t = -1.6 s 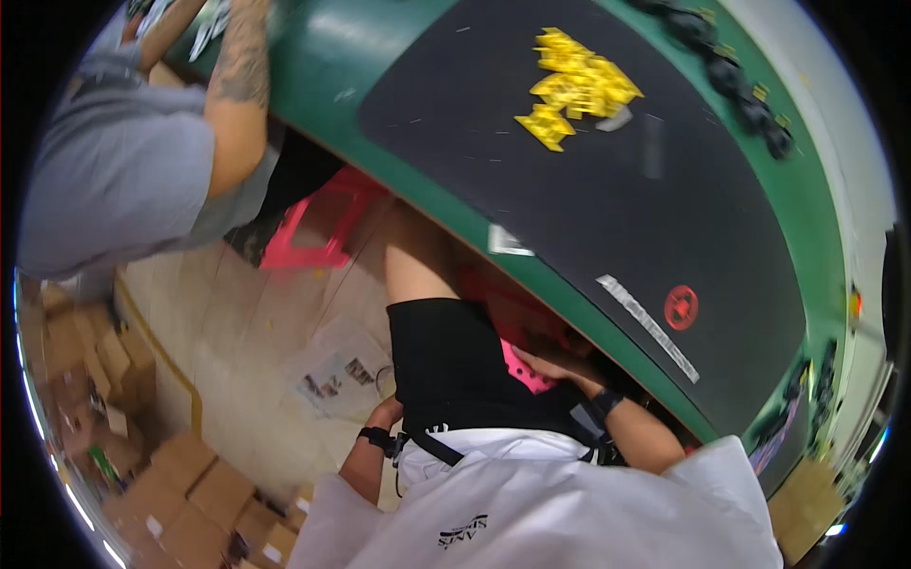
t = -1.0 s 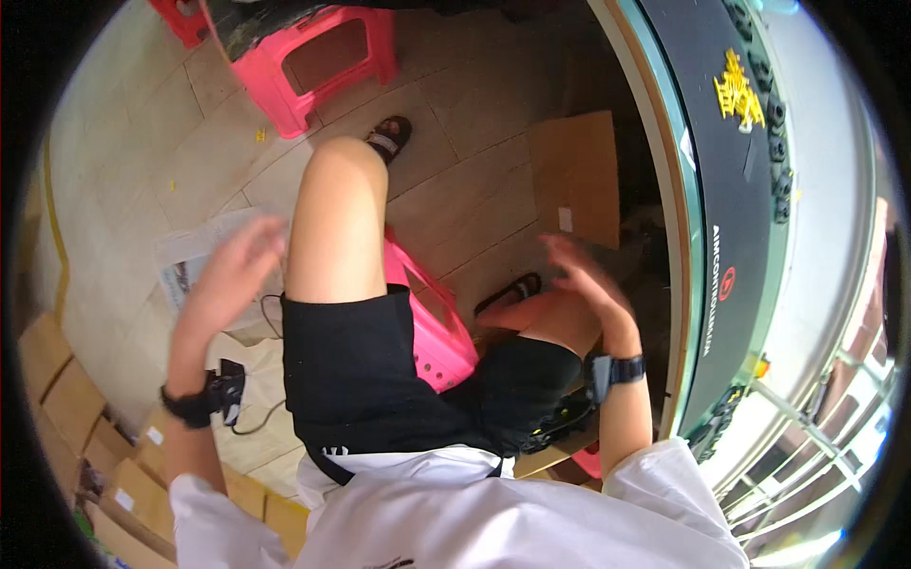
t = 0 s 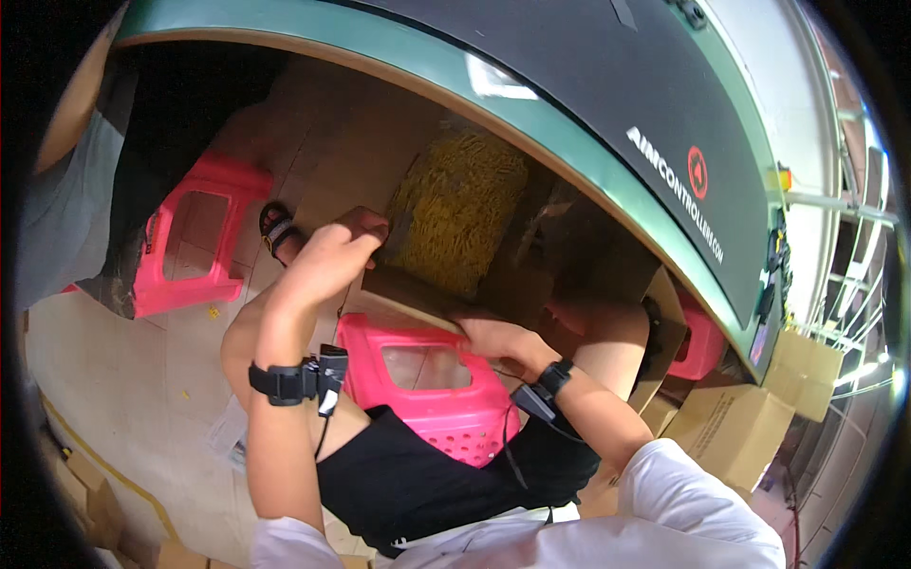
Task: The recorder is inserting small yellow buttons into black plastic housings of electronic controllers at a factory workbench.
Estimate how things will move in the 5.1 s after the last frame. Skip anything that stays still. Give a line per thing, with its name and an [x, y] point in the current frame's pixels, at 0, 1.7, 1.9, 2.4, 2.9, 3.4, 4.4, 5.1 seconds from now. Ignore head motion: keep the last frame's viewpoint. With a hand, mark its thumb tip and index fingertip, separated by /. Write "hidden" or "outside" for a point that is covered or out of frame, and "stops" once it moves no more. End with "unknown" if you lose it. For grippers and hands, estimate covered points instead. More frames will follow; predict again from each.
large cardboard box: [463, 228] [387, 226] stops
bunch of yellow plastic buttons: hidden hidden hidden hidden hidden [462, 290] [466, 304] [469, 317]
left hand: [377, 231]/[381, 233] [441, 235]/[436, 217] [435, 256]/[435, 235] [455, 276]/[449, 253] [441, 275]/[436, 255] [460, 299]/[442, 272] [463, 300]/[437, 279] [470, 294]/[448, 285]
right hand: [458, 345]/[450, 324] [453, 213]/[456, 187] [459, 250]/[460, 225] [447, 255]/[451, 226] [477, 250]/[479, 229] [471, 289]/[473, 269] [466, 296]/[472, 278] [478, 298]/[470, 304]

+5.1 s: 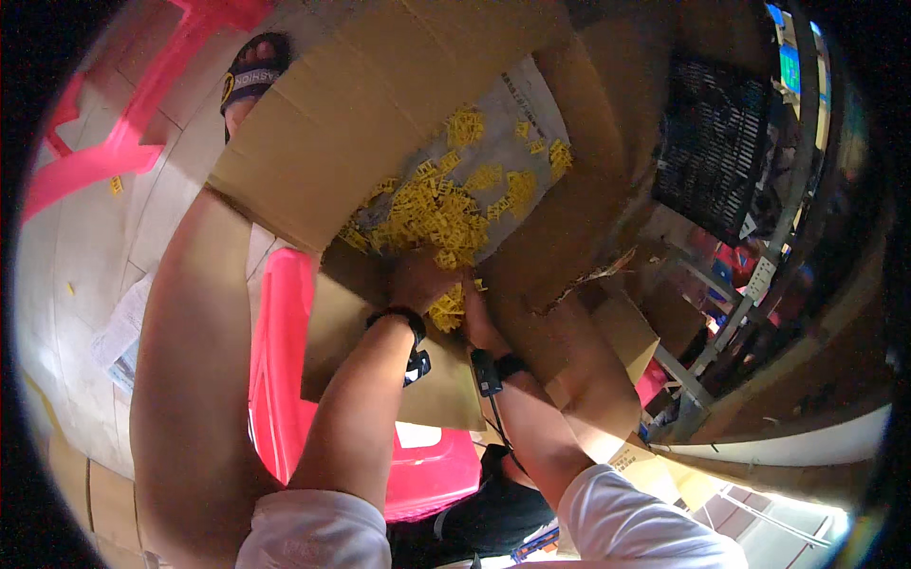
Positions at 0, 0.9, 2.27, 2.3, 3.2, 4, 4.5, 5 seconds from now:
large cardboard box: [441, 213] [441, 213] [441, 213] [441, 213] [441, 213] [441, 213] [407, 237] hidden
bunch of yellow plastic buttons: [447, 299] [496, 281] [769, 520] [787, 514] [814, 362] stops
left hand: [463, 275]/[436, 246] [500, 256]/[470, 236] unknown
right hand: [464, 277]/[447, 275] [519, 262]/[510, 243] unknown

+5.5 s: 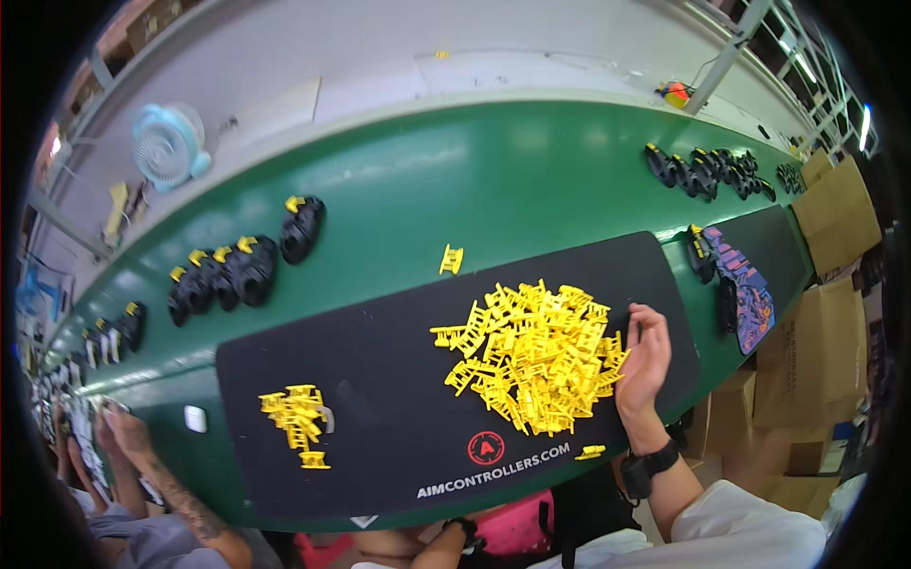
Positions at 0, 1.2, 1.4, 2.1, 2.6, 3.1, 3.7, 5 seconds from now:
black plastic housing: [659, 165] [659, 165] [659, 165] [659, 165] [644, 143] [673, 173] [675, 183] [490, 185]
yellow plastic button: [451, 260] [451, 260] [524, 222] [714, 133] [746, 141] [548, 153] [525, 162] [434, 185]
left hand: [448, 404]/[446, 383] [443, 221]/[403, 219] [419, 245]/[397, 233] [640, 147]/[641, 124] [648, 145]/[627, 129] [606, 191]/[538, 89] [601, 211]/[531, 103] [445, 157]/[438, 162]
right hand: [653, 330]/[639, 315] [817, 252]/[793, 242] [694, 198]/[651, 198] [720, 141]/[705, 136] [754, 145]/[741, 137] [623, 158]/[614, 143] [594, 164]/[601, 152] [504, 225]/[510, 197]

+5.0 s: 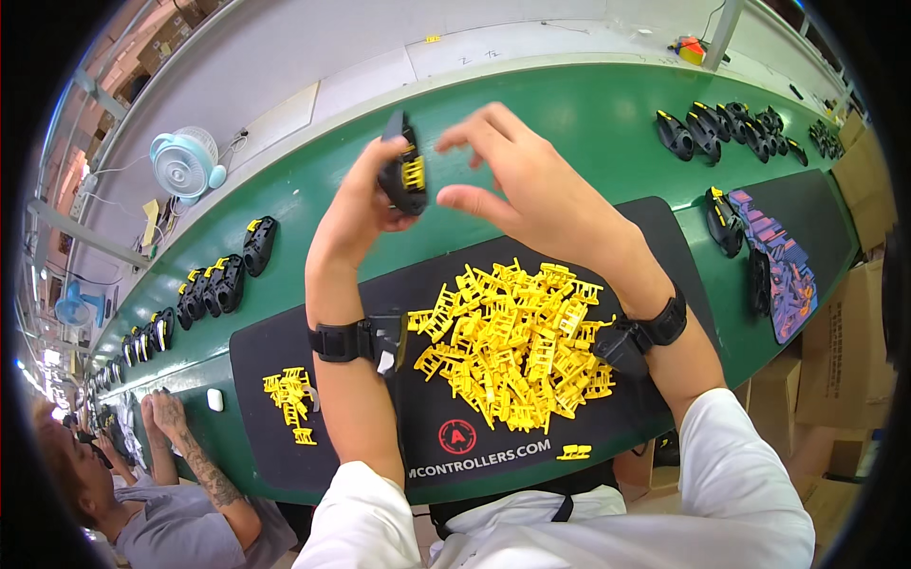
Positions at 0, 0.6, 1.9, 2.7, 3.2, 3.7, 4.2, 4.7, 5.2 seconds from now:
black plastic housing: [403, 166] [313, 231] stops
black plastic housing: [675, 135] [675, 135] [431, 139] [479, 146] [465, 143] [455, 161] [413, 162] [413, 175] [390, 231]
yellow plastic button: hidden [555, 139] [514, 109] [495, 123] [480, 125] [469, 159] [445, 183] [442, 186] hidden
left hand: [396, 144]/[404, 150] [358, 185]/[326, 169] [449, 149]/[452, 114] [509, 166]/[458, 86] [442, 129]/[453, 87] [415, 112]/[459, 88] [371, 119]/[453, 124] [384, 134]/[454, 152] [404, 221]/[365, 195]
right hand: [447, 206]/[454, 175] [567, 139]/[560, 133] [534, 103]/[519, 91] [506, 119]/[509, 109] [509, 117]/[497, 93] [478, 161]/[480, 149] [451, 218]/[448, 175] [440, 217]/[435, 187] [480, 260]/[479, 252]

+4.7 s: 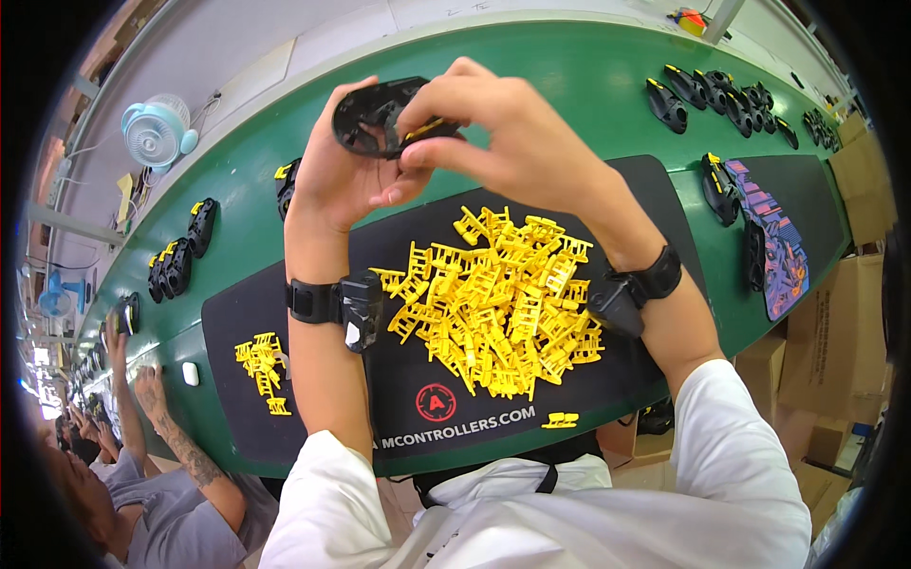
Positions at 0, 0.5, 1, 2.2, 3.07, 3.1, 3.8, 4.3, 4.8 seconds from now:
black plastic housing: [391, 118] [368, 185] [343, 194] stops
black plastic housing: [666, 105] [666, 105] [652, 101] [416, 82] [466, 21] [469, 20] [491, 53] [440, 103] [380, 142]
yellow plastic button: hidden [446, 226] [640, 137] [513, 69] [482, 61] [483, 61] [460, 81] [429, 101] hidden
left hand: [361, 77]/[437, 95] [383, 174]/[343, 150] [362, 134]/[346, 125] [420, 94]/[422, 85] [496, 109]/[433, 35] [496, 109]/[434, 35] [386, 46]/[450, 34] [336, 46]/[428, 48] [381, 115]/[371, 105]
right hand: [420, 163]/[415, 131] [464, 213]/[463, 205] [648, 130]/[653, 135] [521, 45]/[503, 46] [508, 57]/[504, 45] [509, 59]/[505, 46] [465, 83]/[462, 62] [440, 150]/[433, 90] [476, 184]/[482, 152]

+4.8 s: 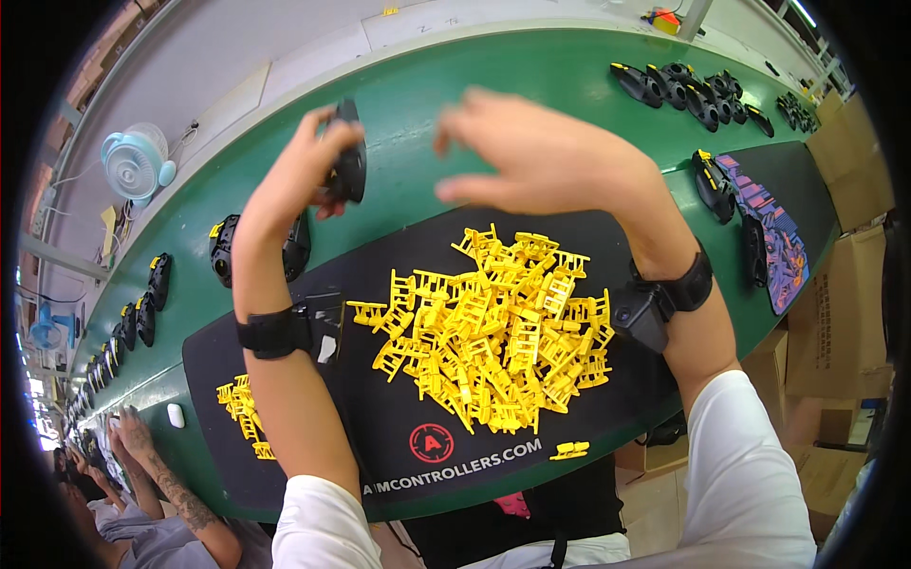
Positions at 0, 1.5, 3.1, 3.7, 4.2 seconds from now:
black plastic housing: [346, 152] [266, 220] stops
black plastic housing: [636, 84] [505, 93] [464, 81] [432, 94] [441, 112]
yellow plastic button: hidden [547, 73] [483, 53] [445, 74] [456, 103]
left hand: [352, 130]/[343, 123] [413, 118]/[391, 117] [488, 97]/[440, 23] [318, 10]/outside [338, 5]/[451, 18]
right hand: [458, 199]/[463, 164] [559, 69]/[551, 78] [500, 39]/[488, 22] [478, 57]/[464, 38] [467, 95]/[467, 89]

